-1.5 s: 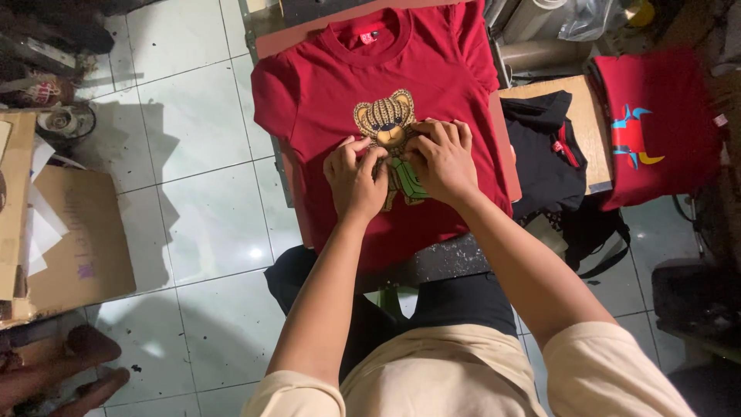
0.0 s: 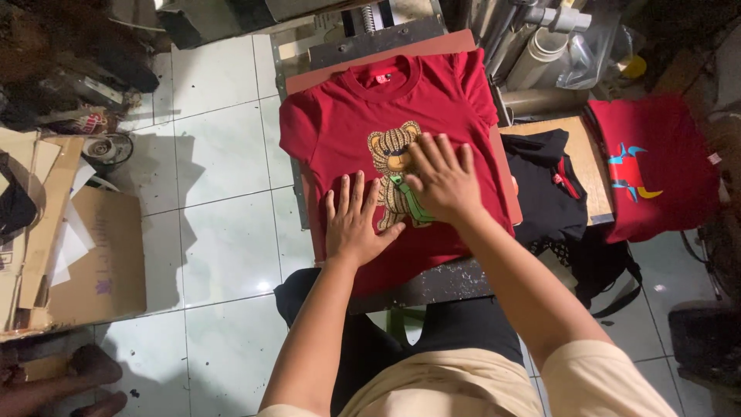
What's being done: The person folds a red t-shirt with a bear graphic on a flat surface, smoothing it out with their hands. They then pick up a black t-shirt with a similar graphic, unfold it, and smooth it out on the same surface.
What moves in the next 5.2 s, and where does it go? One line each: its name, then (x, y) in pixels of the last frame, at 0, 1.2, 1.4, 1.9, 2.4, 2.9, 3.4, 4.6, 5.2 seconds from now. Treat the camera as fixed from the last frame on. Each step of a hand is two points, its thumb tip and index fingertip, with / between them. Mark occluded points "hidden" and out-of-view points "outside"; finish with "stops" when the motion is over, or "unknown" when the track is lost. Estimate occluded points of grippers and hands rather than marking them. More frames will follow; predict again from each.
left hand: (401, 229)/(378, 179) (391, 208)/(370, 169) (391, 212)/(371, 174) (376, 223)/(357, 192) (329, 236)/(323, 237) (324, 237)/(318, 233) (389, 195)/(384, 177) (403, 195)/(397, 176) (404, 192)/(398, 189)
right hand: (405, 178)/(411, 144) (407, 193)/(409, 156) (435, 211)/(437, 176) (413, 218)/(416, 183) (505, 202)/(516, 202) (504, 207)/(511, 199) (418, 207)/(410, 178) (419, 197)/(423, 178) (422, 189)/(429, 182)

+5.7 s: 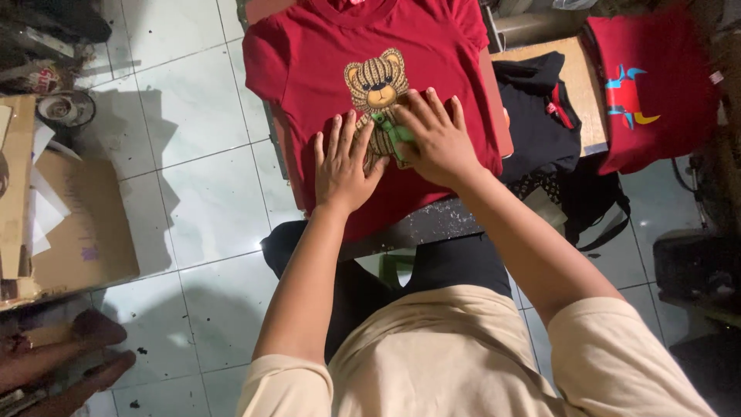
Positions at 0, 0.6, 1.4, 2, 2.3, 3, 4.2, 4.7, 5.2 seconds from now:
red t-shirt with striped bear graphic: (381, 109) (381, 109) (381, 109) (381, 109) (381, 109) (381, 109) (381, 106) (377, 108) (387, 123)
left hand: (383, 159)/(371, 123) (372, 174)/(353, 133) (373, 157)/(363, 151) (384, 155)/(366, 115) (384, 165)/(371, 116) (386, 148)/(365, 107) (297, 148)/(293, 151) (300, 135)/(294, 135) (284, 129)/(286, 132)
right hand: (399, 148)/(397, 109) (395, 163)/(398, 142) (382, 151)/(388, 143) (408, 163)/(413, 122) (391, 150)/(387, 112) (404, 132)/(401, 97) (485, 99)/(493, 95) (467, 86)/(473, 81) (511, 81)/(514, 78)

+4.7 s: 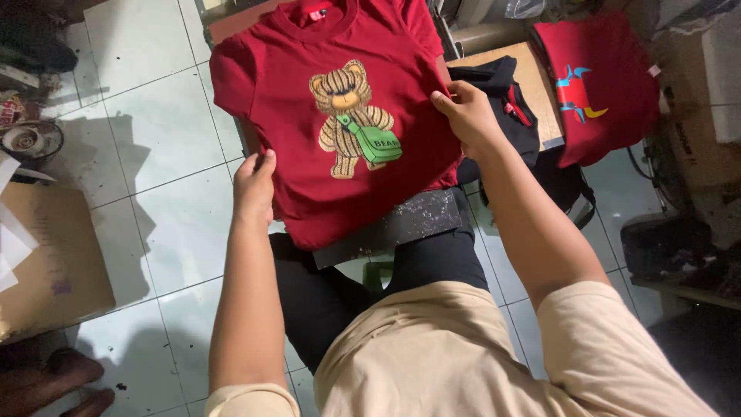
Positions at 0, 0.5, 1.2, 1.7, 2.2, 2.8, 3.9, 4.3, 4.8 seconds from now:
red t-shirt with striped bear graphic: (347, 118) (355, 131) (471, 122) (604, 66) (588, 86) (600, 82) stops
black t-shirt with orange-hatted bear graphic: (505, 110) (505, 110) (505, 110) (505, 110) (505, 110) (505, 110) (551, 42) outside (532, 56)
left hand: (273, 147)/(267, 149) (255, 141)/(257, 144) (342, 65)/(313, 21) outside outside (538, 42)/(544, 3) (437, 120)/(443, 112) (514, 136)/(512, 87) (414, 49)/(433, 38)
right hand: (428, 93)/(433, 88) (464, 85)/(467, 82) (658, 126)/(720, 101) outside (718, 145)/(726, 141) (572, 172)/(575, 165) (503, 121)/(511, 123) (542, 86)/(549, 88) (457, 119)/(475, 81)

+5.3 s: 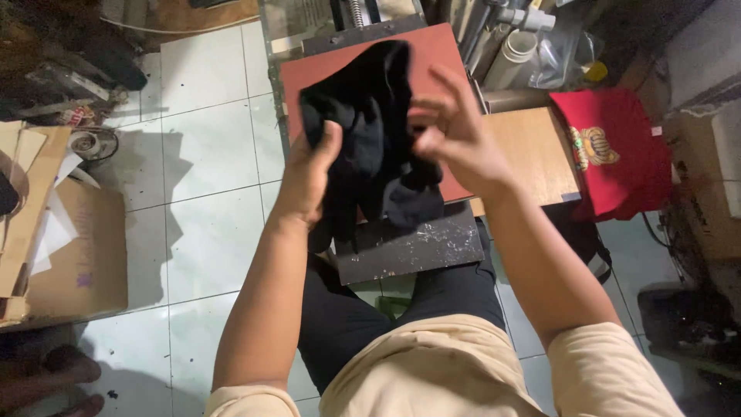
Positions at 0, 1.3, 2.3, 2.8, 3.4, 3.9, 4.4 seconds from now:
black t-shirt with orange-hatted bear graphic: (368, 145) (388, 156) (376, 168) (366, 169) (381, 172) (389, 172) (377, 144)
left hand: (340, 119)/(336, 111) (398, 159)/(377, 148) (388, 207)/(375, 165) (329, 171)/(321, 158) (311, 144)/(311, 137) (293, 137)/(291, 136) (328, 187)/(304, 176)
right hand: (416, 142)/(438, 68) (418, 131)/(419, 120) (416, 173)/(439, 166) (452, 169)/(466, 157) (458, 147)/(468, 139) (503, 128)/(515, 124) (428, 182)/(445, 175)

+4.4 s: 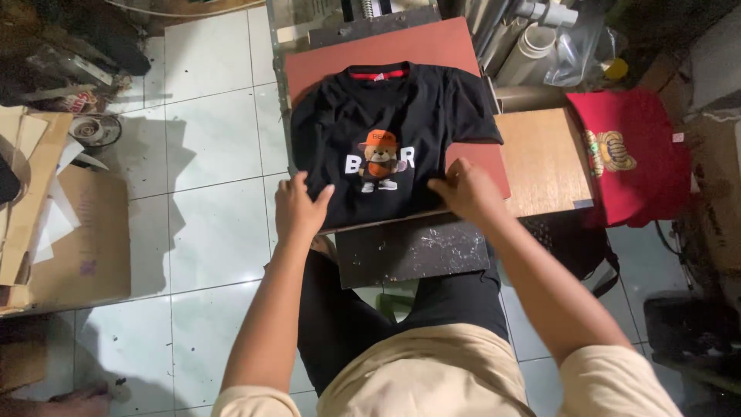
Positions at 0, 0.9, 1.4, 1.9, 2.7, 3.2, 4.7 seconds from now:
black t-shirt with orange-hatted bear graphic: (382, 148) (387, 147) (387, 158) (406, 139) (387, 118) (391, 123) (394, 130)
left hand: (330, 189)/(306, 178) (324, 184)/(318, 190) (323, 174)/(321, 171) (289, 141)/(281, 102) (327, 167)/(318, 168) (337, 193)/(322, 197) (361, 190)/(337, 161)
right hand: (434, 186)/(452, 180) (462, 170)/(465, 170) (471, 163)/(472, 167) (526, 113)/(561, 55) (472, 144)/(475, 141) (486, 170)/(501, 168) (457, 170)/(467, 150)

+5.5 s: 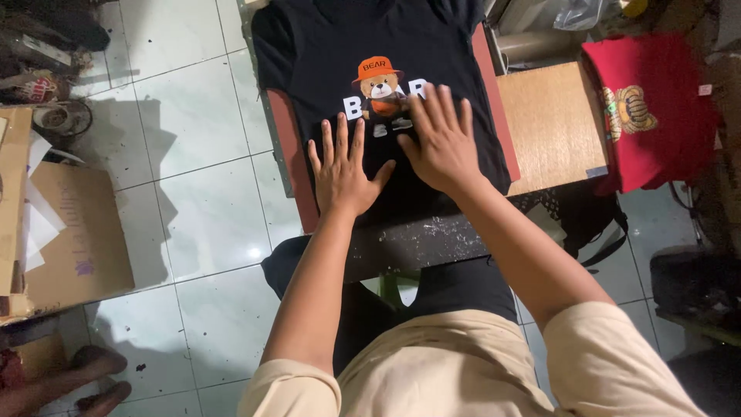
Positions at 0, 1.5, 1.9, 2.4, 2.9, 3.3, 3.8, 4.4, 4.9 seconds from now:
left hand: (393, 164)/(361, 120) (392, 152)/(366, 116) (391, 154)/(366, 117) (393, 156)/(367, 118) (397, 158)/(368, 117) (396, 158)/(367, 117) (398, 158)/(368, 119) (396, 158)/(367, 118) (388, 175)/(362, 136)
right hand: (399, 140)/(413, 95) (409, 142)/(420, 102) (409, 144)/(421, 103) (409, 143)/(421, 104) (409, 142)/(421, 103) (410, 144)/(421, 104) (420, 145)/(435, 103) (408, 153)/(413, 112) (407, 153)/(411, 111)

